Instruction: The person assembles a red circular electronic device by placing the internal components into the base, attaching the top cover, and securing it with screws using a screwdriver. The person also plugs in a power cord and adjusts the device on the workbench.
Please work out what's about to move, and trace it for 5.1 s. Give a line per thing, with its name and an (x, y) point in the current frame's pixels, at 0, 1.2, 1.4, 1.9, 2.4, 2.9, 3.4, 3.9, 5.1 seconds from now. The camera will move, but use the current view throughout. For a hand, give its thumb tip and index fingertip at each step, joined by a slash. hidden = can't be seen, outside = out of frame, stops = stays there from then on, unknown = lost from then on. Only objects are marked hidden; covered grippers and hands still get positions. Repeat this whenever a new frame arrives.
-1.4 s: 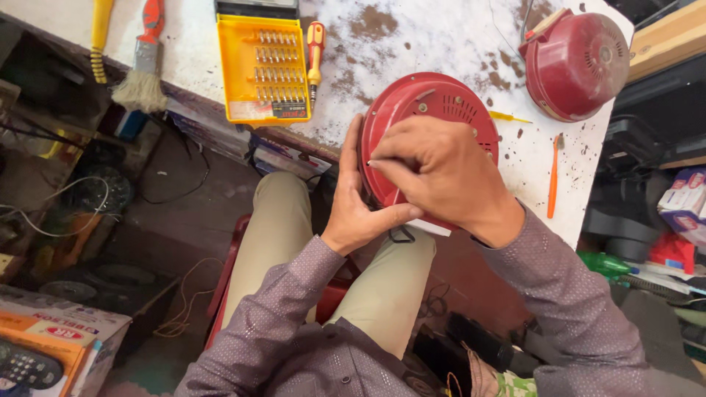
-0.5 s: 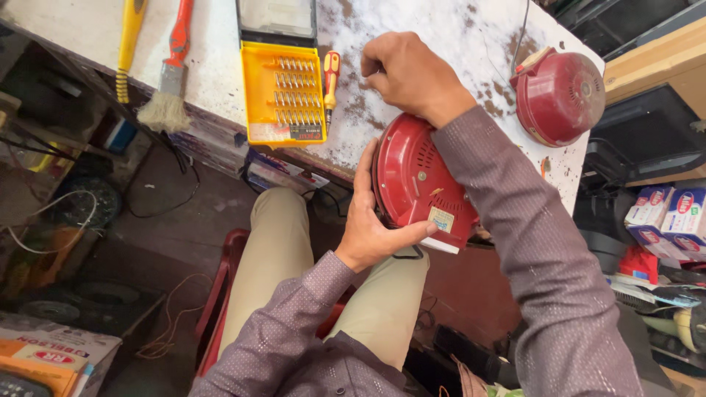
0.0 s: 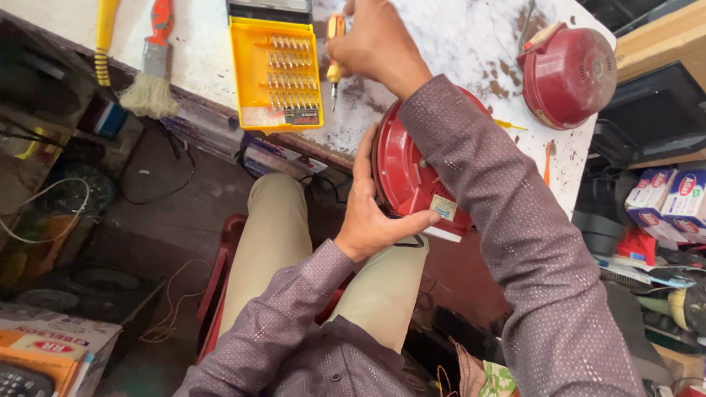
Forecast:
red circular device with vented cover: (425, 165) (442, 149) (442, 150) (441, 151) (440, 151) (441, 152) stops
red and yellow screwdriver: (335, 53) (429, 166) (420, 172) (421, 166) (426, 165) (431, 175) (439, 167) (437, 167) (422, 171)
left hand: (432, 219)/(373, 125) (431, 213)/(373, 124) (432, 212)/(372, 124) (434, 212)/(374, 125) (433, 212)/(373, 127) (432, 210)/(373, 128) (433, 217)/(374, 127) (432, 219)/(373, 127) (392, 202)/(376, 131)
right hand: (319, 36)/(336, 27) (425, 176)/(448, 143) (410, 188)/(439, 151) (427, 171)/(452, 166) (430, 176)/(454, 163) (409, 185)/(454, 163) (420, 177)/(464, 151) (419, 177)/(465, 154) (413, 194)/(431, 145)

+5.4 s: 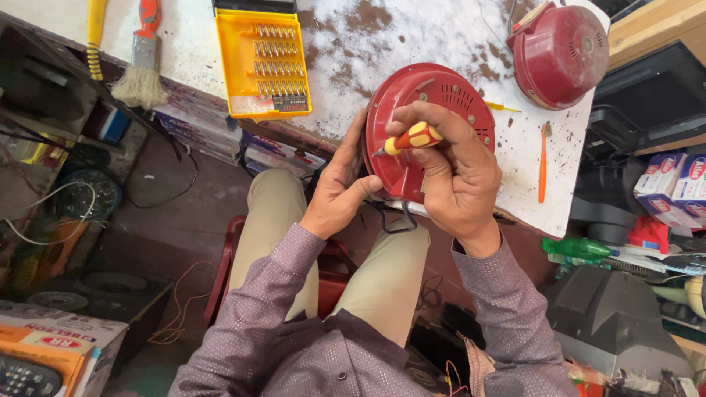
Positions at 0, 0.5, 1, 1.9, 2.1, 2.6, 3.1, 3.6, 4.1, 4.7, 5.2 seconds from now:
red and yellow screwdriver: (410, 139) (411, 139) (405, 136) (505, 154) (432, 215) (430, 234) (435, 232) (521, 166) (431, 146) (429, 149) (415, 149)
right hand: (418, 143)/(418, 107) (421, 141)/(419, 112) (399, 168)/(418, 105) (470, 167)/(484, 121) (398, 227)/(426, 173) (409, 210)/(422, 185) (410, 209)/(425, 185) (491, 176)/(517, 140) (419, 152)/(448, 124) (421, 153)/(438, 133) (411, 158)/(425, 114)

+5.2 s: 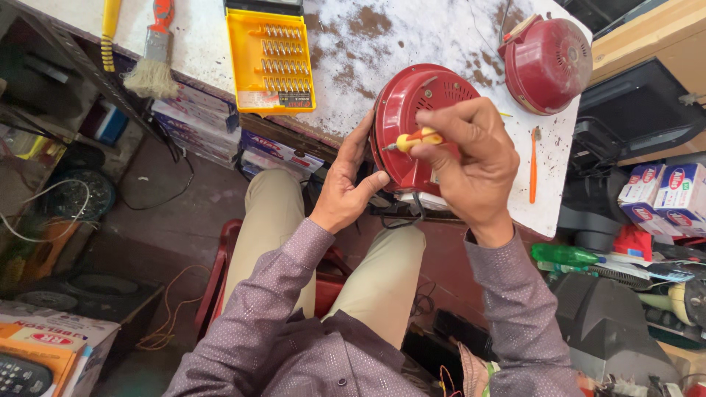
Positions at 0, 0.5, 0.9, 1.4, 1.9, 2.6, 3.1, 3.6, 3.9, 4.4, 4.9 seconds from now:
red and yellow screwdriver: (417, 139) (419, 133) (425, 130) (503, 145) (470, 170) (435, 196) (443, 187) (427, 195) (439, 192) (449, 136) (434, 128)
left hand: (389, 178)/(368, 114) (389, 177)/(368, 113) (389, 177)/(369, 114) (390, 177)/(369, 115) (389, 178)/(369, 116) (391, 177)/(372, 114) (384, 164)/(381, 137) (393, 154)/(390, 139) (391, 157)/(384, 133) stops
right hand: (413, 148)/(427, 105) (418, 141)/(430, 97) (430, 135)/(432, 99) (466, 155)/(480, 111) (420, 190)/(424, 163) (420, 192)/(434, 176) (422, 183)/(436, 169) (413, 191)/(426, 177) (417, 196)/(430, 171) (433, 137)/(461, 112) (419, 130)/(440, 103)

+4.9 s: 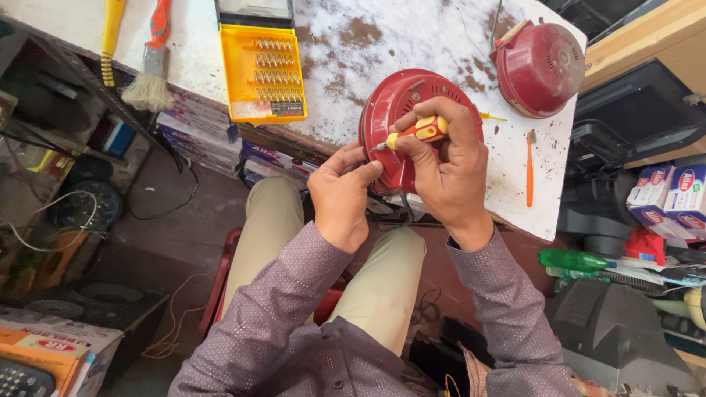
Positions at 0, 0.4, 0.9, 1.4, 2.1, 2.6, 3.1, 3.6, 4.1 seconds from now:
red circular device with vented cover: (419, 131) (418, 131) (420, 130) (419, 132) (421, 135) (429, 140) (429, 138) (416, 145) (421, 138)
red and yellow screwdriver: (416, 132) (418, 124) (410, 137) (404, 127) (491, 170) (424, 220) (426, 219) (361, 47) (440, 2)
left hand: (377, 163)/(373, 140) (378, 163)/(372, 140) (376, 163)/(367, 139) (377, 163)/(373, 140) (375, 166)/(373, 142) (370, 169)/(367, 143) (365, 163)/(346, 141) (363, 139)/(363, 135) (365, 117)/(360, 98)
right hand: (402, 135)/(420, 107) (403, 124)/(421, 93) (386, 143)/(403, 103) (387, 140)/(403, 84) (453, 173)/(459, 139) (417, 215)/(428, 178) (406, 215)/(423, 181) (352, 59)/(348, 49) (421, 14)/(425, 14)

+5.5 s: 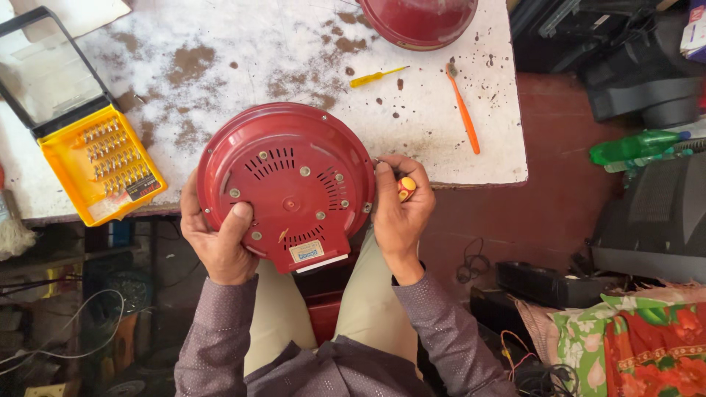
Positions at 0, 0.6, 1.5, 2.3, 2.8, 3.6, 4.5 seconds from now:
red circular device with vented cover: (287, 185) (287, 183) (286, 174) (284, 164) stops
red and yellow screwdriver: (405, 189) (410, 179) (409, 153) (399, 117) (389, 111) (389, 105) (370, 101)
left hand: (242, 207)/(209, 164) (244, 201)/(212, 163) (245, 183)/(216, 150) (243, 162)/(221, 139) stops
right hand: (384, 166)/(384, 161) (384, 159)/(386, 153) (378, 142)/(379, 132) (388, 120)/(409, 90) (372, 112)/(395, 79) (370, 108)/(394, 73) (368, 102)/(373, 52)

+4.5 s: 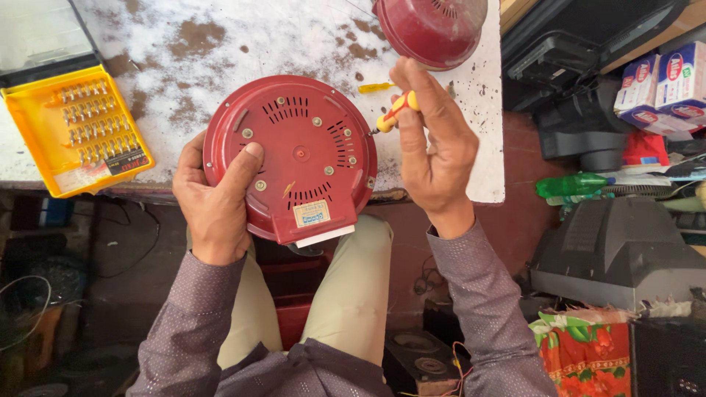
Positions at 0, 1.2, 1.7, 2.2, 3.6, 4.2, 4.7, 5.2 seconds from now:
right hand: (395, 112)/(411, 67) (400, 102)/(426, 102) (380, 111)/(419, 108) (397, 96)/(427, 108) (390, 95)/(414, 100) (402, 96)/(425, 106) unknown

